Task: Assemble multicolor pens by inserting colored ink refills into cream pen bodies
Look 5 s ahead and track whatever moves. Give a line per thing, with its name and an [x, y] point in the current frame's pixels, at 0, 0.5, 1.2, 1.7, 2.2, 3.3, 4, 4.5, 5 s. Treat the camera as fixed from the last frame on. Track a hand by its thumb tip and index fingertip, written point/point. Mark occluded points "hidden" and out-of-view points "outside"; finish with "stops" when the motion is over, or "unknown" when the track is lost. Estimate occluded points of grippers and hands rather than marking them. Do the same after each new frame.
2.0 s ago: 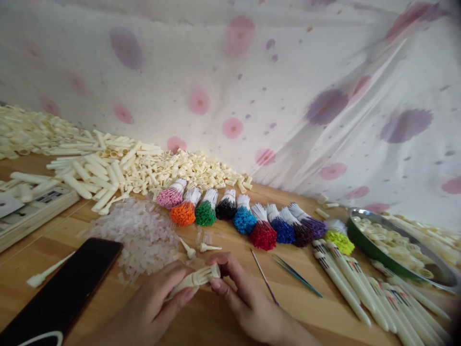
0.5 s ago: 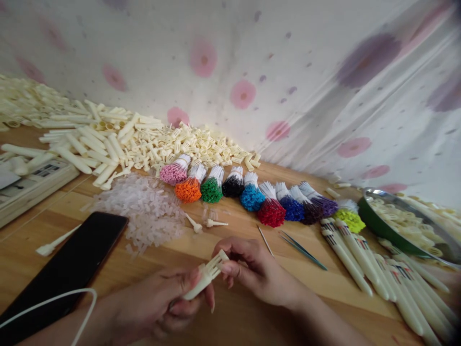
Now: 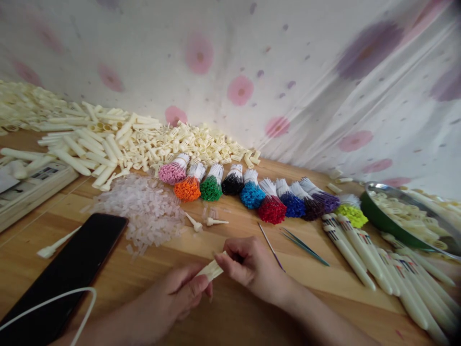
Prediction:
cream slotted pen body: [198, 279] [196, 280] [203, 287] [199, 275] [204, 268] [201, 267] [208, 258] [204, 242] [205, 244]
left hand: [208, 274]/[210, 291] [211, 280]/[214, 279] [207, 277]/[206, 307] [211, 280]/[209, 279] [205, 264]/[200, 286] [208, 269]/[199, 280] [210, 263]/[208, 270] [203, 247]/[199, 245] [203, 252]/[203, 239]
right hand: [215, 257]/[234, 273] [213, 257]/[215, 251] [215, 272]/[213, 272] [211, 250]/[230, 276] [219, 245]/[230, 263] [227, 232]/[236, 257] [231, 229]/[238, 251] [233, 223]/[238, 246] [232, 220]/[237, 243]

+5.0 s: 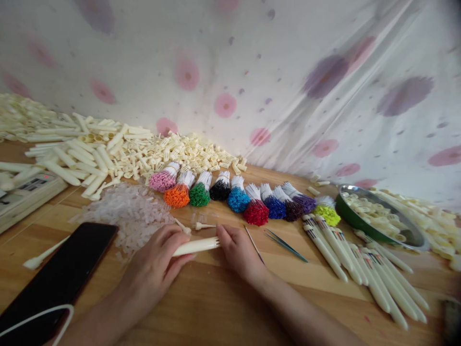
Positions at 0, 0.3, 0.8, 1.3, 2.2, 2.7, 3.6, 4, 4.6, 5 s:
cream slotted pen body: [192, 247] [194, 244] [197, 252] [197, 250] [198, 260] [196, 266] [132, 247] [137, 246] [140, 245] [141, 216]
left hand: [190, 254]/[191, 242] [186, 244]/[187, 251] [191, 250]/[191, 265] unknown
right hand: [218, 224]/[223, 245] [219, 227]/[226, 243] [220, 233]/[224, 249] [217, 236]/[220, 250] [214, 227]/[222, 247] [202, 240]/[209, 259] [175, 179]/[180, 185] [161, 181]/[172, 176] [166, 189]/[169, 182] [172, 200]/[169, 200]

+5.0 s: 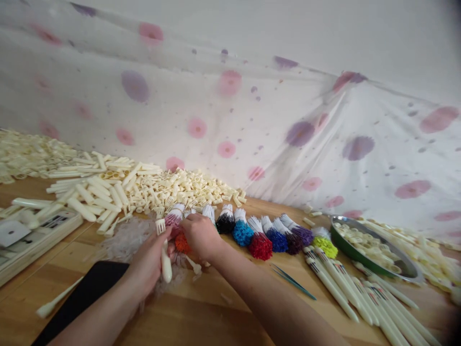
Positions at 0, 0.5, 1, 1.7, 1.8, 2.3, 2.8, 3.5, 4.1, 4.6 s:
cream slotted pen body: [164, 252] [177, 265] [193, 288] [191, 287] [192, 287] [190, 287] [184, 284] stops
pink-tipped ink refill: hidden [216, 234] [238, 276] [218, 290] [220, 289] [219, 288] [215, 274] [208, 280] stops
left hand: [180, 228]/[176, 231] [185, 252]/[189, 258] [196, 291]/[200, 286] [192, 291]/[195, 284] [193, 291]/[195, 284] [187, 289]/[194, 282] [181, 286]/[188, 288] [181, 285]/[193, 283] [177, 280]/[190, 279] [181, 281]/[192, 281]
right hand: [185, 235]/[182, 234] [228, 223]/[225, 231] [264, 268]/[267, 277] [232, 311]/[224, 306] [232, 310]/[223, 304] [226, 300]/[220, 296] [232, 271]/[232, 274] [213, 273]/[214, 277] [210, 277]/[204, 289] [209, 276]/[208, 297]

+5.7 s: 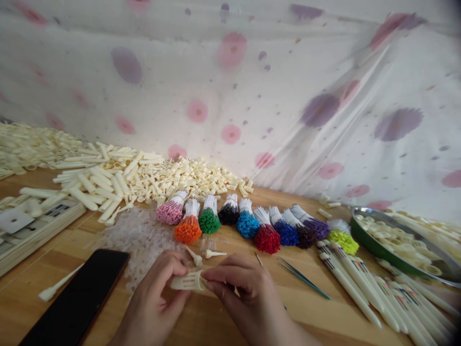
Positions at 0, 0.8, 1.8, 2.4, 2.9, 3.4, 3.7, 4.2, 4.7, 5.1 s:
cream slotted pen body: [180, 283] [183, 282] [190, 284] [190, 289] [191, 291] [190, 290] [187, 291] [168, 275] [164, 262] [161, 252]
pink-tipped ink refill: [200, 280] [189, 282] hidden hidden hidden hidden hidden hidden hidden hidden
teal tweezers: [305, 280] [305, 280] hidden [230, 287] [229, 287] [227, 288] [225, 292] [236, 262] hidden hidden
left hand: [182, 282]/[186, 284] [193, 285]/[186, 279] [197, 288]/[194, 283] [198, 298]/[194, 288] [197, 298]/[195, 289] [190, 294]/[195, 290] [182, 286]/[193, 288] [170, 273]/[171, 274] unknown
right hand: [207, 280]/[196, 282] [230, 258]/[223, 265] [278, 275]/[270, 272] [240, 292]/[239, 298] [239, 293]/[239, 302] [235, 291]/[240, 304] [235, 287]/[229, 295] [238, 263]/[238, 265] [236, 250]/[240, 254] [192, 229]/[195, 224]

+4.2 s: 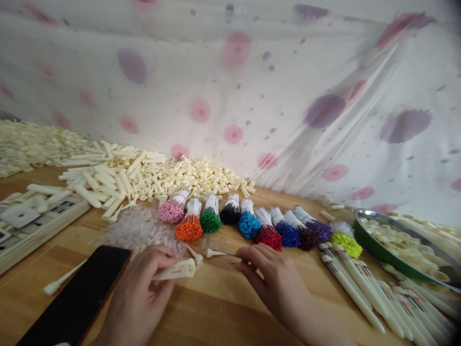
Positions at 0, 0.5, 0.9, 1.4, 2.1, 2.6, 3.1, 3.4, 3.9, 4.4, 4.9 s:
cream slotted pen body: [169, 273] [165, 260] [162, 250] [171, 263] [180, 274] [167, 272] [189, 283] [191, 287] [195, 291] [194, 292] [194, 296]
orange-tipped ink refill: hidden hidden hidden hidden [222, 284] [214, 282] [252, 260] [239, 271] [228, 279] [225, 281] [222, 286]
teal tweezers: [236, 261] hidden hidden hidden [245, 255] stops
right hand: [238, 263]/[238, 265] [237, 250]/[241, 254] [193, 228]/[196, 223] [192, 236]/[194, 236] [252, 299]/[258, 304] [250, 283]/[221, 275] [288, 244]/[279, 250] [272, 253]/[262, 262] [260, 256]/[250, 268] [257, 256]/[247, 269] [244, 268]/[234, 281]

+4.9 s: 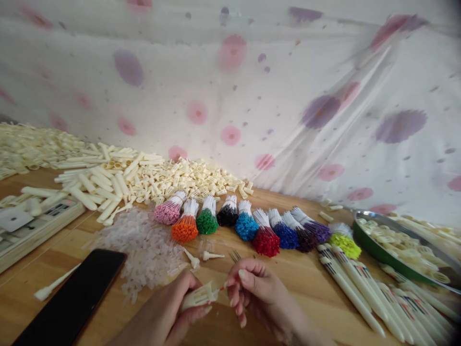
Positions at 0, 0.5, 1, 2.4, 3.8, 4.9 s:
cream slotted pen body: [189, 301] [189, 300] [188, 306] [181, 288] [185, 290] [189, 302]
orange-tipped ink refill: [216, 290] [214, 290] [206, 307] [187, 299] [192, 300] [198, 305]
teal tweezers: [236, 257] [236, 257] [236, 257] [216, 307] [216, 307] [227, 305]
left hand: [204, 302]/[202, 304] [201, 301]/[200, 305] [195, 311]/[198, 304] [178, 289]/[189, 284] [182, 293]/[190, 287] [194, 314]/[200, 299]
right hand: [239, 271]/[229, 285] [224, 280]/[217, 291] [231, 281]/[229, 285] [224, 310]/[213, 312] [220, 308]/[216, 316] [235, 306]/[232, 320]

